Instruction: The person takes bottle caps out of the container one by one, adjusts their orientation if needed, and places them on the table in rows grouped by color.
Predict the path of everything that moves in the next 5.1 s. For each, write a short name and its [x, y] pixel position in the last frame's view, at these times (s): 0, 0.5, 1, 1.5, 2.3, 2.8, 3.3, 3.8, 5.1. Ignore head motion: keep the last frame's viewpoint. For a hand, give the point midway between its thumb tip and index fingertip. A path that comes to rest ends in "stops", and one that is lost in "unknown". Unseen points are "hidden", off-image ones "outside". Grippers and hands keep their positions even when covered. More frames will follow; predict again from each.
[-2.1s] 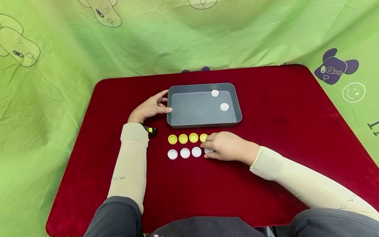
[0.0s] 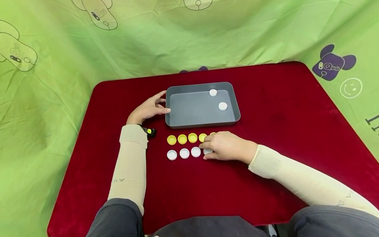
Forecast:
right hand: [206, 154] [207, 152] [208, 144] [212, 132] [216, 121] [219, 114] [222, 111] [224, 109] [223, 107]

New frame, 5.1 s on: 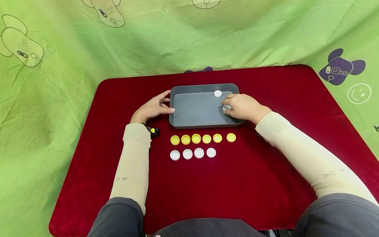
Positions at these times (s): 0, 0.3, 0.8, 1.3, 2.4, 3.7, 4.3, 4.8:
white bottle cap: [227, 107] [227, 108] [227, 108] [227, 108] [228, 111] [228, 114] [228, 116] [228, 120]
right hand: [228, 108] [228, 108] [229, 108] [229, 108] [230, 111] [230, 113] [230, 116] [230, 120]

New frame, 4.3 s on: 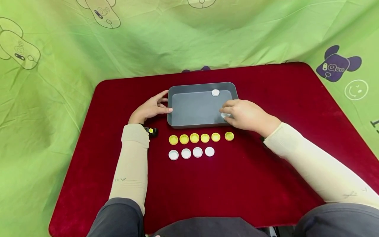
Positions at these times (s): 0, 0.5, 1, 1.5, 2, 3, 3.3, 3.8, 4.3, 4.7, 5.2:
white bottle cap: [225, 115] [225, 118] [224, 124] [224, 129] [224, 135] [222, 143] [222, 145] [221, 149] stops
right hand: [227, 115] [228, 119] [227, 125] [227, 130] [226, 136] [223, 145] [224, 147] [222, 149] [222, 152] stops

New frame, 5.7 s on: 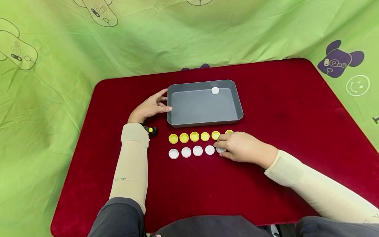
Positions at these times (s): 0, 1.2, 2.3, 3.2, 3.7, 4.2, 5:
right hand: [222, 152] [223, 145] [220, 118] [221, 102] [220, 95] [220, 93] [217, 92]

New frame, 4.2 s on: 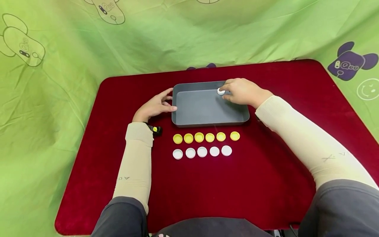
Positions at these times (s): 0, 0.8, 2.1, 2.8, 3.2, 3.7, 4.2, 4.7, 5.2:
white bottle cap: [221, 92] [221, 91] [222, 93] [225, 95] [226, 97] [227, 99] [228, 102] [229, 106] [229, 108]
right hand: [226, 94] [223, 92] [223, 93] [226, 94] [228, 96] [228, 100] [230, 102] [231, 108] [231, 109]

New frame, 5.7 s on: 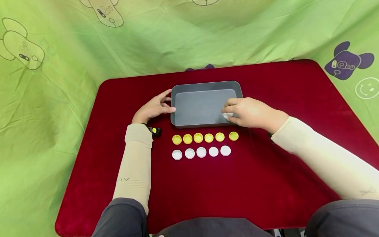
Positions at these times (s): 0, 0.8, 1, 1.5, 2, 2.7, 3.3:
white bottle cap: [228, 115] [233, 127] [235, 131] [238, 138] [238, 144] [239, 147] [238, 149]
right hand: [230, 116] [235, 128] [237, 132] [239, 139] [241, 146] [242, 149] [241, 152]

